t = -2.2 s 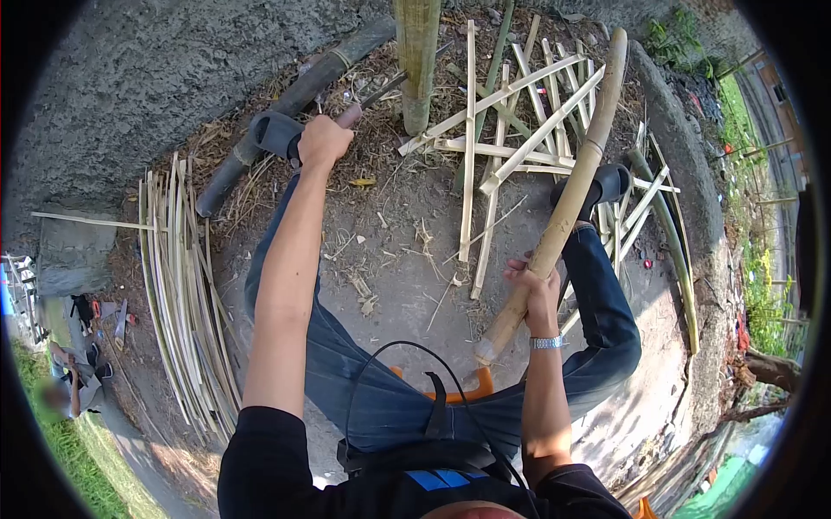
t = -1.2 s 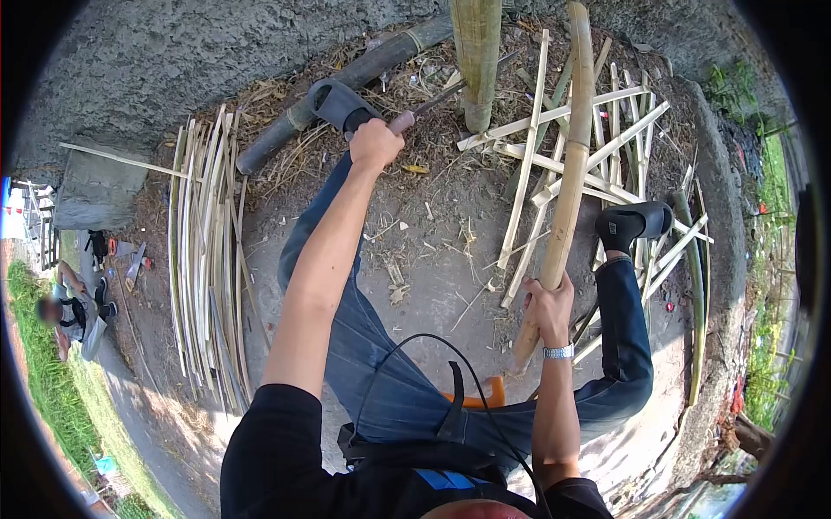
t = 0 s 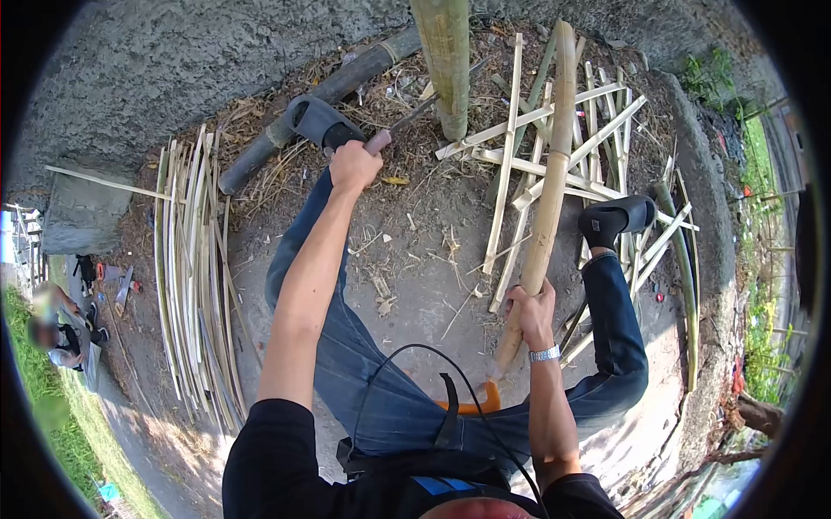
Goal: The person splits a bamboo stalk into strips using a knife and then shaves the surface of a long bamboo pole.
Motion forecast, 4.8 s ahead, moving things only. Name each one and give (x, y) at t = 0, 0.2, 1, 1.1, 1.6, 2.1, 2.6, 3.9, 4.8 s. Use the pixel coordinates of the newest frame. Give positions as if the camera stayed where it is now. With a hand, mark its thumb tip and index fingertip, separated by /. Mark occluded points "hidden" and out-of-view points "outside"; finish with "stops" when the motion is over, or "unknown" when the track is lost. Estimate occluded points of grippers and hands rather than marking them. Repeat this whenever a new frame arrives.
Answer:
long knife with brown handle: (410, 117) (414, 113) (424, 91) (434, 86) (442, 84) (425, 99) (437, 94) (431, 106) (431, 107)
short tan bamboo pole: (553, 188) (695, 181) (642, 136) (740, 132) (628, 119) (496, 128) (704, 330) (620, 254) (703, 257)
left hand: (377, 150)/(364, 150) (380, 145)/(369, 145) (387, 115)/(372, 112) (389, 112)/(376, 109) (402, 113)/(389, 104) (407, 124)/(391, 119) (404, 125)/(387, 117) (394, 141)/(380, 135) (396, 142)/(381, 138)
right hand: (515, 284)/(522, 277) (648, 207)/(657, 198) (609, 177)/(615, 174) (710, 127)/(712, 124) unknown

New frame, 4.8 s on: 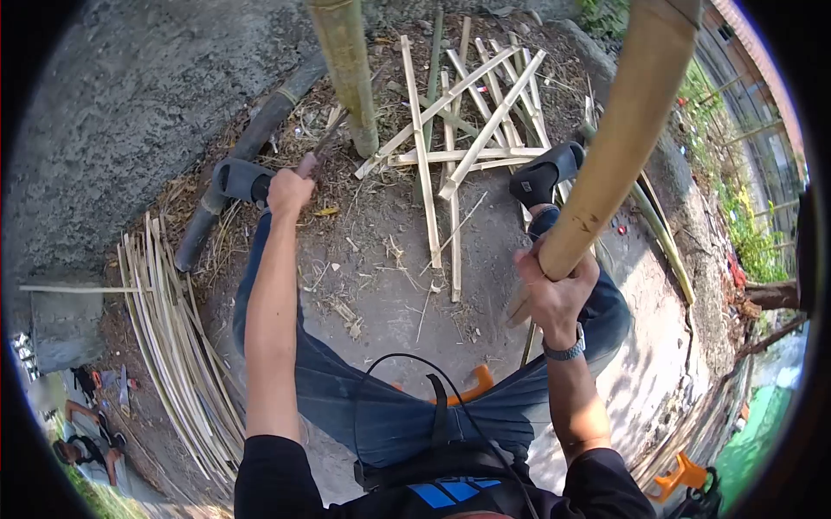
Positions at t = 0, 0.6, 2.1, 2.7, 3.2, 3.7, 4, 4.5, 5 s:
long knife with brown handle: (328, 135) (330, 130) (331, 129) (333, 125) (334, 123) (336, 117) (337, 114) (344, 118) (331, 132)
short tan bamboo pole: (610, 169) (474, 179) (397, 128) (213, 237) (265, 262) (335, 163) (590, 34) (447, 109) hidden
left hand: (306, 177)/(294, 179) (310, 169)/(297, 171) (309, 172)/(301, 168) (319, 163)/(311, 162) (319, 160)/(308, 162) (319, 161)/(306, 163) (315, 153)/(306, 152) (319, 156)/(310, 155) (317, 139)/(304, 143)
right hand: (520, 255)/(538, 232) (482, 267)/(489, 242) (427, 212)/(435, 207) (232, 243)/(222, 220) (201, 319)/(193, 305) (419, 229)/(414, 194) unknown

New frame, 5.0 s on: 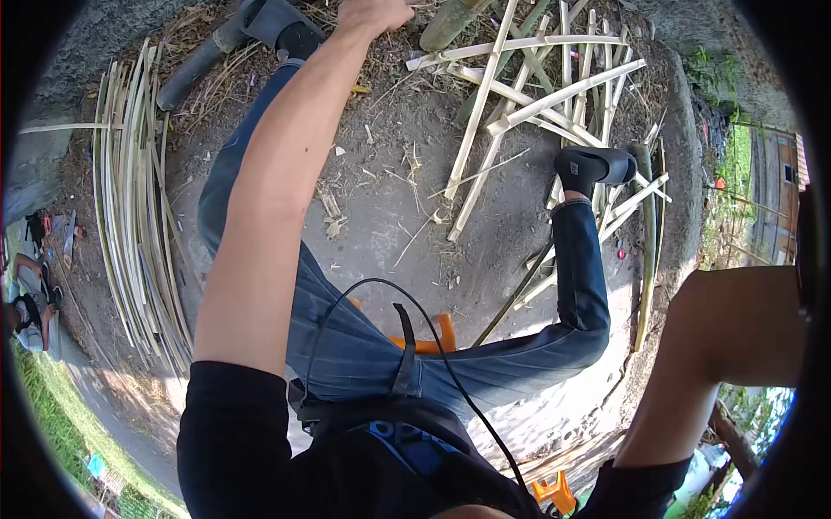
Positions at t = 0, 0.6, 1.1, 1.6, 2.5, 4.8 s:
long knife with brown handle: (422, 6) outside outside (406, 1) outside (400, 2)
short tan bamboo pole: hidden hidden (570, 63) (731, 302) (624, 313) (624, 313)
slender green bamboo pole: (651, 240) (651, 240) (651, 240) (651, 240) (655, 229) (769, 365)
left hand: (402, 6)/(380, 4) (398, 14)/(380, 11) (389, 16)/(369, 12) (360, 35)/(343, 31) (315, 27)/(308, 29) (361, 36)/(345, 29)

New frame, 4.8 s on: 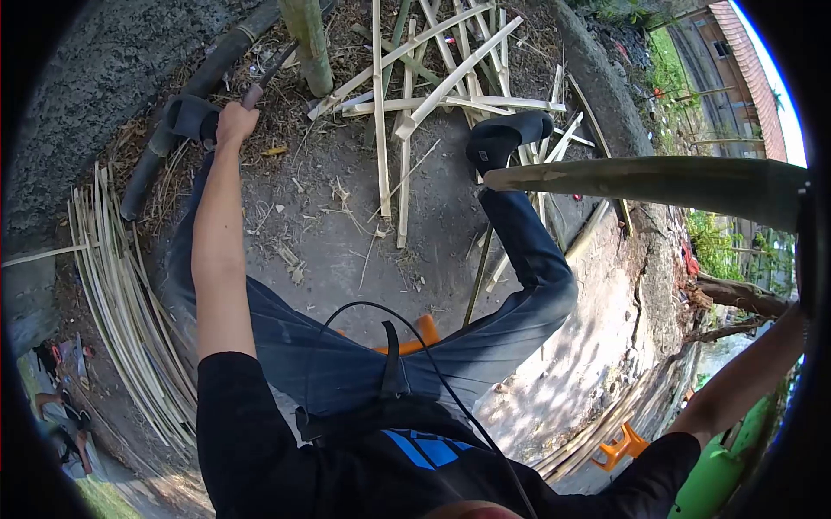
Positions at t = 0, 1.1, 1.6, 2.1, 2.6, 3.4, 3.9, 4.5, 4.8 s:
long knife with brown handle: (274, 69) (278, 66) (281, 54) (281, 52) (279, 58) (286, 53) (283, 60) (284, 56) (286, 42)
slender green bamboo pole: (740, 188) (571, 96) (705, 131) (526, 122) (413, 138) (526, 70) (562, 47) (604, 71) (405, 110)
left hand: (254, 109)/(242, 108) (257, 106)/(244, 108) (250, 91)/(240, 89) (248, 86)/(237, 87) (252, 95)/(239, 98) (252, 94)/(240, 95) (249, 99)/(239, 100) (249, 96)/(239, 96) (243, 74)/(232, 73)

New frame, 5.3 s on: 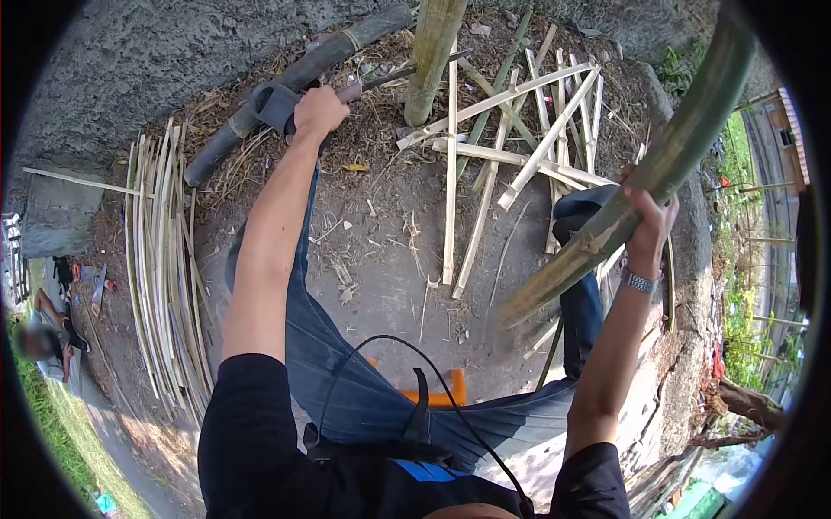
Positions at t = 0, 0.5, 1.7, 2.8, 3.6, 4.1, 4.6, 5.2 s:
long knife with brown handle: (390, 78) (394, 73) (388, 82) hidden (388, 123) (361, 160) (364, 197) (372, 197)
slender green bamboo pole: (665, 169) (650, 73) (710, 81) hidden (505, 179) (556, 173) (721, 321) (703, 406)
right hand: (637, 186)/(640, 162) (690, 68)/(685, 30) unknown

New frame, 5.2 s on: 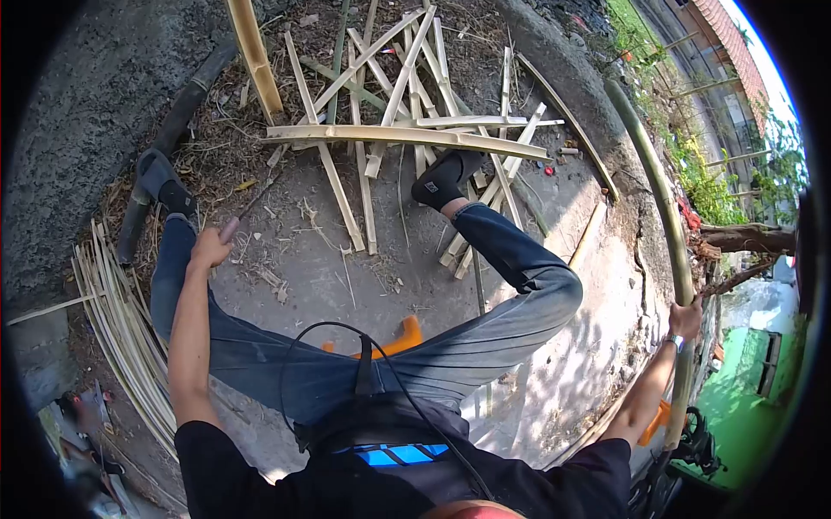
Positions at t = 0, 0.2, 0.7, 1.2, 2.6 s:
long knife with brown handle: (256, 200) (254, 203) (349, 206) (386, 199) (431, 54)
slender green bamboo pole: (677, 247) (643, 238) (587, 215) stops
thick yellow-green bamboo stalk: (255, 54) (255, 54) (255, 54) (255, 54) (111, 87)
left hand: (231, 245)/(222, 238) (232, 241)/(223, 235) (344, 296)/(332, 285) (248, 105)/(241, 110) (161, 106)/(155, 104)
right hand: (678, 302)/(696, 293) (656, 240)/(673, 236) (316, 280)/(318, 275) (389, 256)/(394, 261) (410, 90)/(411, 95)

